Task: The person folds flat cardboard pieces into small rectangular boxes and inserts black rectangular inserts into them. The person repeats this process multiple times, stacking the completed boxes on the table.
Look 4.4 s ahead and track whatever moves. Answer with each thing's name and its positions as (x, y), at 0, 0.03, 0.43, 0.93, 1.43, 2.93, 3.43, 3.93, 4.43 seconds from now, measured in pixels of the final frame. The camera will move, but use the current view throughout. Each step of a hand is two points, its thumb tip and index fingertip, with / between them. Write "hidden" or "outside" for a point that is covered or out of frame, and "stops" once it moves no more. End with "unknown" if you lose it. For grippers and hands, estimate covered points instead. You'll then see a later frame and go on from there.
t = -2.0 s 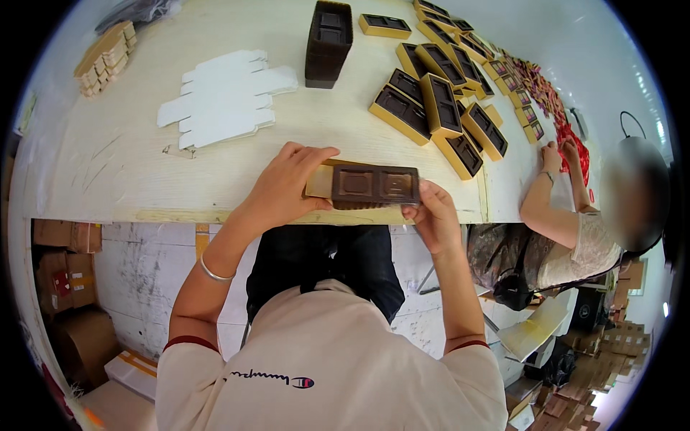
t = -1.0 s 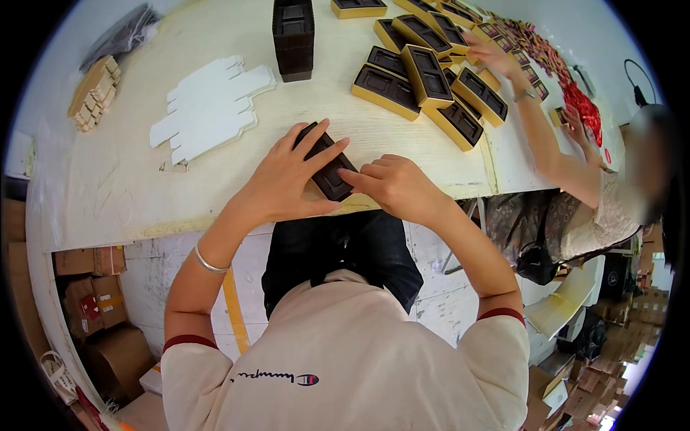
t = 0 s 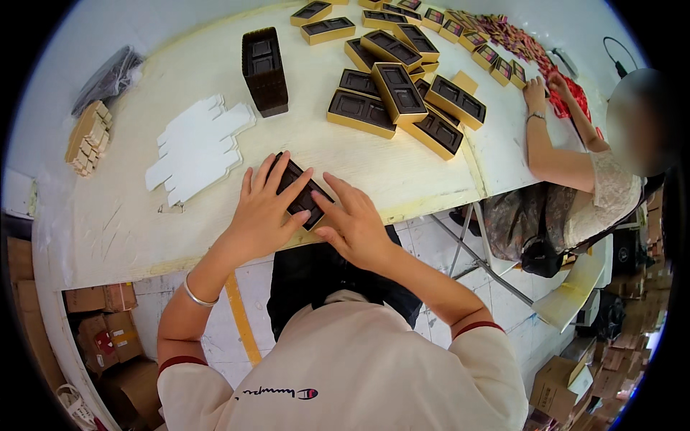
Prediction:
gold cardboard box: (299, 194) (301, 194) (306, 193) (314, 199) (423, 48) (426, 107) stops
black plastic insert: (299, 191) (301, 191) (306, 190) (312, 196) (424, 45) (428, 102) stops
white and gold cardboard box blank: (199, 148) (199, 148) (199, 148) (199, 148) (199, 145) (312, 189) (315, 203) (325, 207) (325, 209)
left hand: (298, 217)/(307, 174) (299, 215)/(308, 174) (306, 216)/(302, 165) (306, 211)/(299, 173) (209, 193)/(199, 172) (309, 230)/(305, 221) (290, 220)/(286, 191) (303, 190)/(317, 184) (317, 241)/(313, 223)
right hand: (314, 239)/(314, 196) (312, 238)/(312, 197) (342, 211)/(328, 179) (325, 224)/(316, 187) (441, 62)/(445, 40) (337, 227)/(338, 218) (332, 257)/(319, 225) (349, 231)/(347, 215) (342, 238)/(339, 229)

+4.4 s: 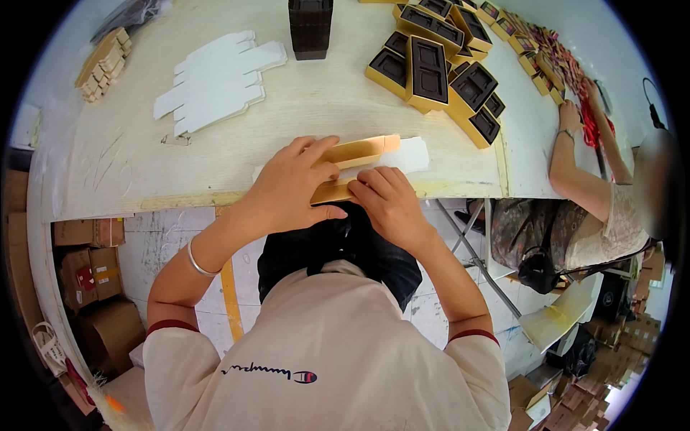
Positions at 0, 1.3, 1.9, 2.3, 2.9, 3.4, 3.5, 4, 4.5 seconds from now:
white and gold cardboard box blank: (345, 167) (357, 173) (352, 153) (352, 144) (355, 142) (344, 150) (344, 161) (338, 155) (339, 154)
left hand: (330, 199)/(330, 178) (315, 221)/(331, 197) (352, 195)/(344, 192) (356, 192)/(351, 181) (346, 196)/(341, 187) (328, 196)/(338, 177) (322, 201)/(328, 182) (342, 200)/(339, 190) (344, 199)/(342, 191)
right hand: (357, 201)/(356, 191) (362, 225)/(367, 197) (371, 206)/(365, 181) (363, 197)/(365, 174) (361, 205)/(351, 182) (353, 201)/(348, 182) (389, 184)/(376, 158) (360, 195)/(362, 188) (373, 211)/(358, 194)

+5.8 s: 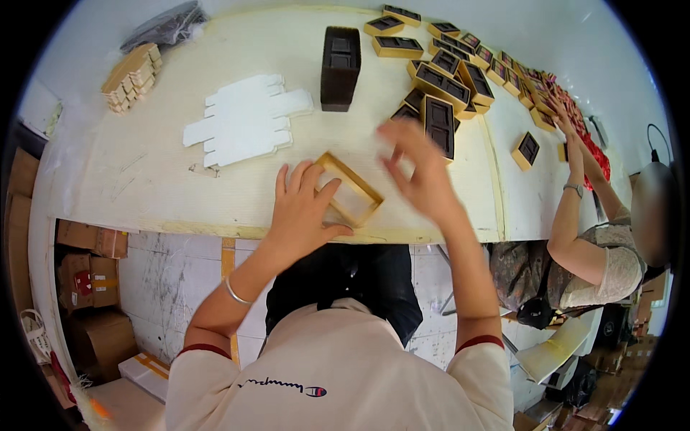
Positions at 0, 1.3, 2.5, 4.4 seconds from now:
white and gold cardboard box blank: (347, 190) (360, 196) (341, 200) (480, 157)
black plastic insert: (342, 48) (389, 186) (342, 195) (484, 153)
white and gold cardboard box blank: (247, 119) (247, 119) (247, 119) (331, 185)
left hand: (346, 232)/(337, 181) (323, 223)/(353, 176) (343, 228)/(361, 177) (312, 241)/(317, 227)
right hand: (379, 163)/(376, 138) (423, 183)/(417, 165) (373, 221)/(364, 201) unknown

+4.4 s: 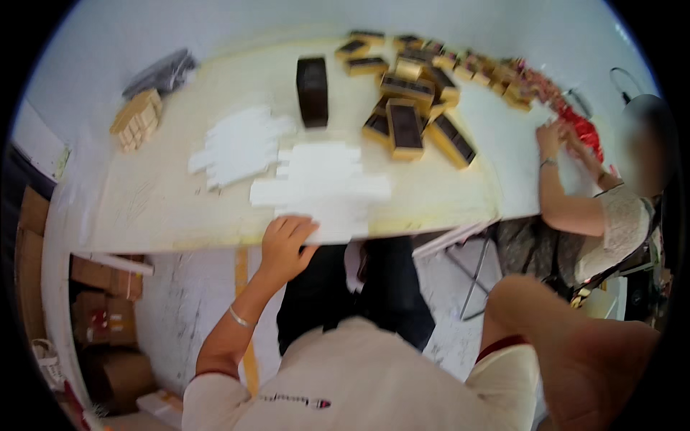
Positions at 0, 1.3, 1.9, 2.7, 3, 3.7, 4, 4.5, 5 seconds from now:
white and gold cardboard box blank: (320, 192) (338, 203) (337, 197) (344, 225) (348, 212) (342, 211) (348, 208) (359, 207) (355, 204)
left hand: (310, 246)/(312, 231) (340, 231)/(336, 213) (333, 216)/(326, 213) (339, 203)/(348, 195) (345, 220)/(342, 211) (315, 187)/(321, 173) (324, 209)/(342, 197) (344, 248)/(356, 227) (357, 240)/(357, 234)

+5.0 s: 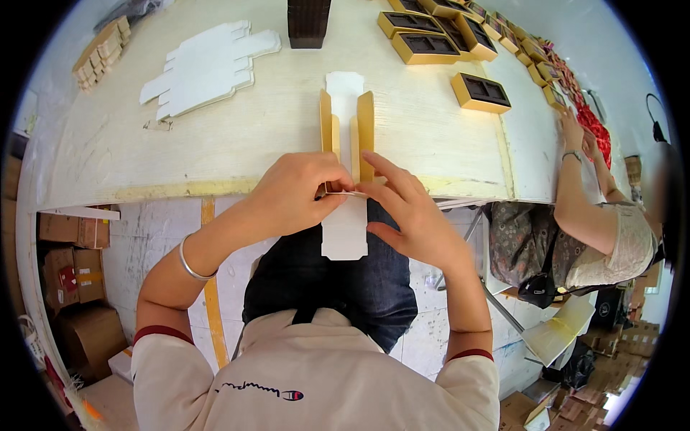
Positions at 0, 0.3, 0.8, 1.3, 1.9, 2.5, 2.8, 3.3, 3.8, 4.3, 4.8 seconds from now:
white and gold cardboard box blank: (346, 151) (351, 149) (349, 143) (353, 140) (352, 141) (342, 126) (331, 138) (344, 140) (341, 135) (333, 138) (331, 133)
left hand: (342, 200)/(343, 191) (335, 196)/(350, 170) (349, 188)/(343, 172) (344, 182)/(338, 154) (341, 193)/(334, 181) (330, 181)/(324, 154) (317, 191)/(320, 159) (331, 196)/(326, 172) (333, 198)/(337, 172) (334, 188)/(323, 181) (335, 164)/(330, 149)
right hand: (371, 222)/(364, 192) (364, 202)/(367, 194) (355, 201)/(365, 166) (358, 202)/(374, 150) (351, 198)/(347, 179) (353, 178)/(349, 154) (397, 166)/(365, 129) (381, 189)/(369, 167) (344, 179)/(361, 178) (366, 215)/(352, 186) (345, 175)/(346, 151)

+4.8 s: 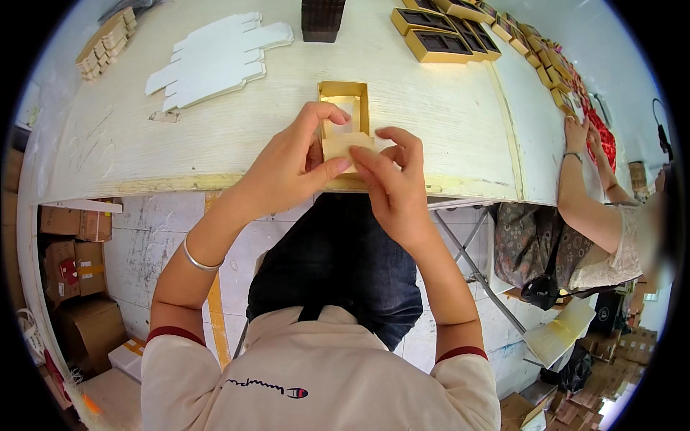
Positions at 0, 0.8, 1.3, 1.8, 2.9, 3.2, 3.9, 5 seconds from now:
white and gold cardboard box blank: (345, 129) (336, 133) (337, 136) (339, 135) (362, 155) (355, 149) (479, 85) (485, 75)
black plastic insert: hidden hidden outside outside (364, 151) (356, 146) (483, 82) (489, 70)
white and gold cardboard box blank: (218, 60) (218, 60) (218, 60) (218, 60) (218, 60) (218, 60) (218, 57) (277, 119)
left hand: (348, 161)/(343, 145) (336, 104)/(345, 66) (318, 169)/(320, 112) (318, 170)/(316, 106) (347, 185)/(367, 110) (341, 181)/(360, 106) (220, 105)/(213, 68) (225, 160)/(228, 152)
right hand: (357, 172)/(361, 148) (360, 185)/(361, 178) (379, 154)/(380, 135) outside (403, 176)/(389, 147) (382, 199)/(377, 146) (476, 116)/(492, 88) (500, 112)/(512, 95)

